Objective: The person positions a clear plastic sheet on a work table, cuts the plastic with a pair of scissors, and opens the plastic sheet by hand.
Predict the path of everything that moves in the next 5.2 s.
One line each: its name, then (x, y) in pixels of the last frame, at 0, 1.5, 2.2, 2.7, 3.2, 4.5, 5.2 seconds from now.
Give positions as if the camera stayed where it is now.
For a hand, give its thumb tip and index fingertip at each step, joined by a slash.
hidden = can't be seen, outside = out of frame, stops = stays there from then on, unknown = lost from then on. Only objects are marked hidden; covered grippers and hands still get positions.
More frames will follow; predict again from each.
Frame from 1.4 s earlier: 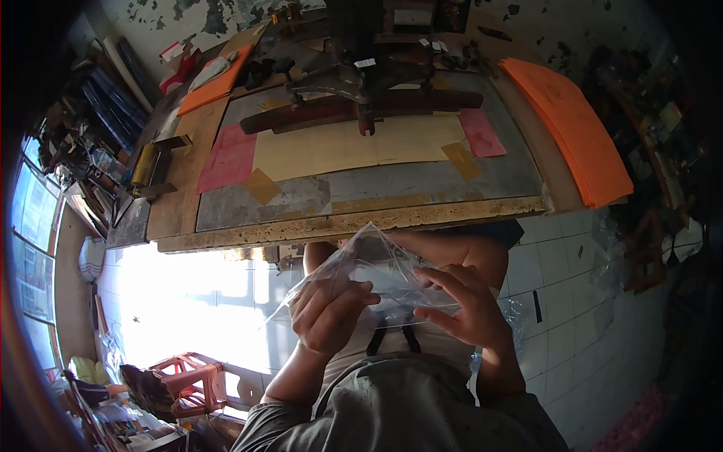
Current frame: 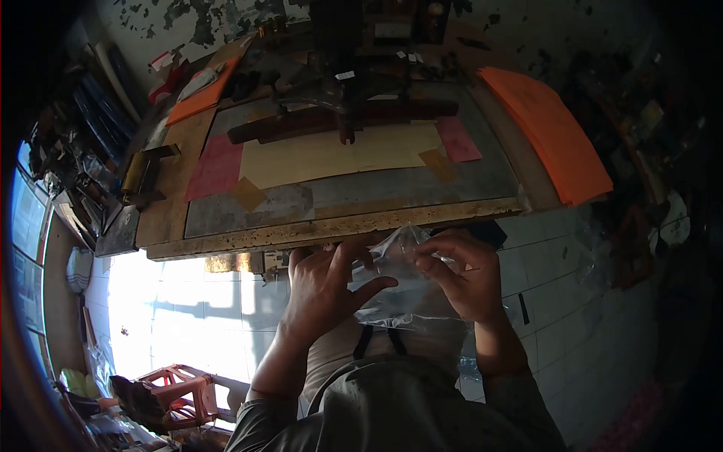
clear plastic sheet: (398, 285) (400, 277) (383, 232) (375, 221) stops
left hand: (390, 277)/(371, 245) (375, 268)/(373, 267) (306, 192)/(301, 186) (309, 188)/(305, 190) (301, 182)/(304, 187) (293, 178)/(301, 181) (293, 177)/(298, 180)
right hand: (418, 265)/(420, 250) (430, 248)/(435, 242) (453, 162)/(447, 167) (451, 159)/(447, 163) (446, 165)/(439, 166) (441, 170)/(441, 167) (442, 171)/(445, 160)

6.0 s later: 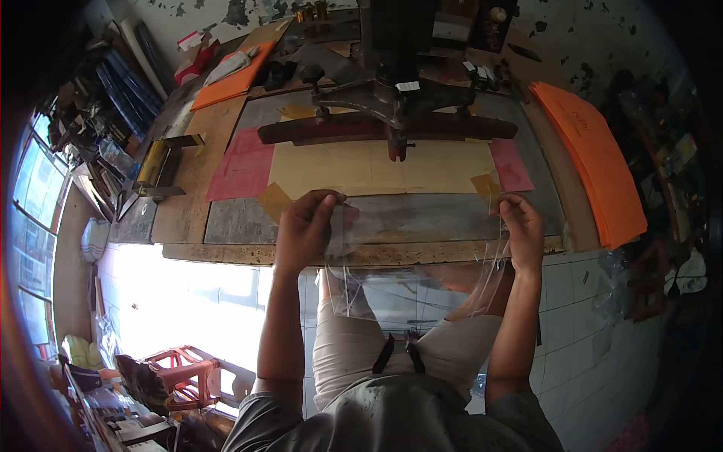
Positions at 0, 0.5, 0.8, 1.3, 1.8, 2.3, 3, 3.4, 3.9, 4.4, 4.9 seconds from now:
clear plastic sheet: (416, 258) (416, 257) (416, 256) (417, 257) (417, 257) (416, 257) (421, 257) (415, 261) (408, 274) stops
right hand: (502, 202)/(496, 200) (502, 203)/(497, 201) (501, 204)/(498, 202) (500, 204)/(498, 203) (502, 206)/(499, 205) (502, 209)/(499, 205) (497, 223)/(496, 200) (474, 257)/(476, 246) (494, 250)/(501, 244) (495, 257)/(502, 249) (502, 247)/(503, 242)

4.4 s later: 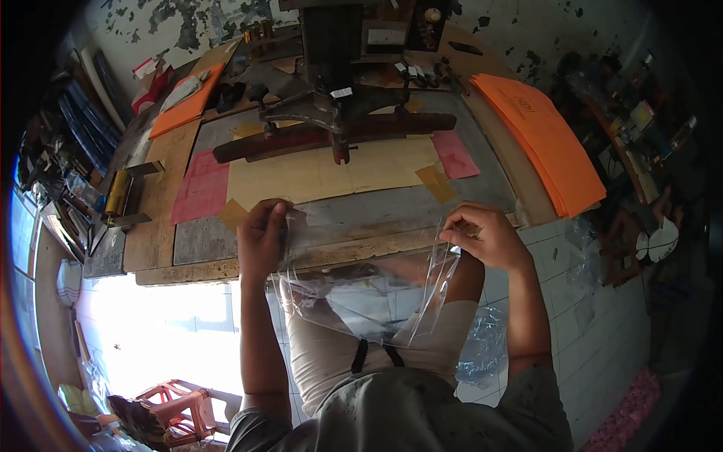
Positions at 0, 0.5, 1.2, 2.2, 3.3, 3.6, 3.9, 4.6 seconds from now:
clear plastic sheet: (365, 267) (367, 266) (369, 266) (364, 265) (369, 250) (367, 251) (371, 249) (373, 247)
right hand: (444, 238)/(450, 230) (449, 228)/(450, 223) (452, 217)/(447, 210) (438, 211)/(435, 208) (436, 192)/(437, 180) (434, 192)/(436, 178) (435, 193)/(437, 180) (440, 191)/(437, 179)

